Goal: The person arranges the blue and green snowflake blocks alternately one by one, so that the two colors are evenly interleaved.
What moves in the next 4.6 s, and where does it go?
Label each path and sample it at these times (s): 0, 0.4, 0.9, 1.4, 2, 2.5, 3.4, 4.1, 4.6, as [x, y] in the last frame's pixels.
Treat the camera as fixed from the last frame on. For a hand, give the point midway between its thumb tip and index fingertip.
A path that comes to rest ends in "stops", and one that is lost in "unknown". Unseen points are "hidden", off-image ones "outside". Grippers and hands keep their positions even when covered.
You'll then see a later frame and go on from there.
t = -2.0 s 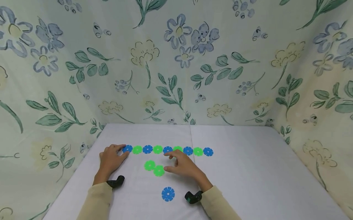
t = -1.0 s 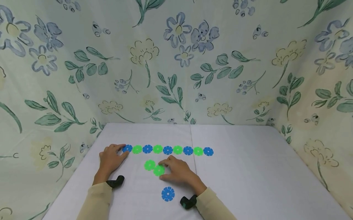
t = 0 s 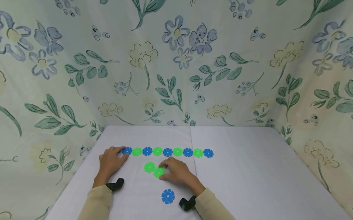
green snowflake block: [159, 173] [159, 173] [160, 173] [159, 173] [160, 165] [168, 157] [198, 147] [218, 142] [220, 145]
right hand: [162, 174] [162, 173] [162, 173] [161, 174] [162, 167] [172, 159] [202, 148] [222, 143] [224, 145]

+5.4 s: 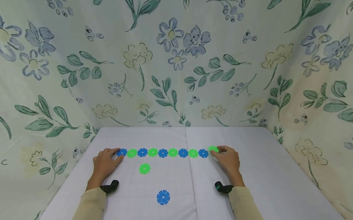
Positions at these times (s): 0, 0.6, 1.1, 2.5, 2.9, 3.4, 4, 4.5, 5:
right hand: [218, 151] [219, 152] [218, 153] [218, 146] [210, 141] [194, 147] [169, 167] [159, 181] [160, 195]

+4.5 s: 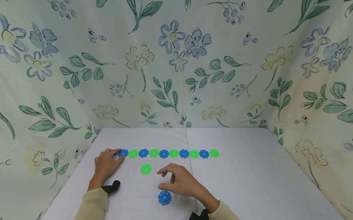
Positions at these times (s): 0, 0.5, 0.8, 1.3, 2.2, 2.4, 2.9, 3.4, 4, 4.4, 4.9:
right hand: [160, 181] [161, 195] [162, 195] [162, 199] [164, 201] [164, 202] [165, 202] stops

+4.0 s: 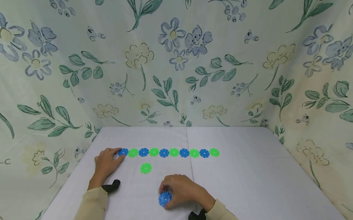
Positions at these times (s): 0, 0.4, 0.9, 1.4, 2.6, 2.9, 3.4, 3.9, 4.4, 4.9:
blue snowflake block: [165, 199] [165, 200] [166, 200] [166, 195] [187, 165] [197, 157] [212, 149] [219, 146] [224, 147] [226, 149]
right hand: [165, 203] [164, 203] [164, 204] [165, 198] [186, 169] [197, 160] [212, 151] [220, 147] [225, 146] [228, 149]

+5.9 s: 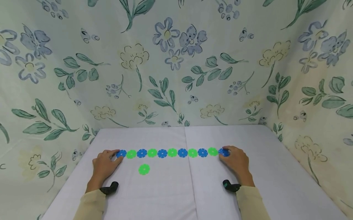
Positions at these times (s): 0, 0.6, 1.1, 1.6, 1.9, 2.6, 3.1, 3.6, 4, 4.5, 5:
right hand: [226, 152] [226, 152] [225, 151] [224, 141] [217, 135] [187, 132] [168, 142] [156, 152] [150, 159] [147, 165] [145, 170]

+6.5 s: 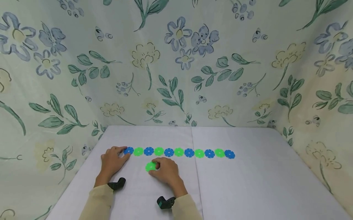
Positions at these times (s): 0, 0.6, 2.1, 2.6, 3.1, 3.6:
green snowflake block: [151, 167] [151, 167] [149, 162] [162, 153] [185, 148] [209, 145]
right hand: [153, 168] [153, 168] [151, 163] [165, 154] [188, 150] [213, 146]

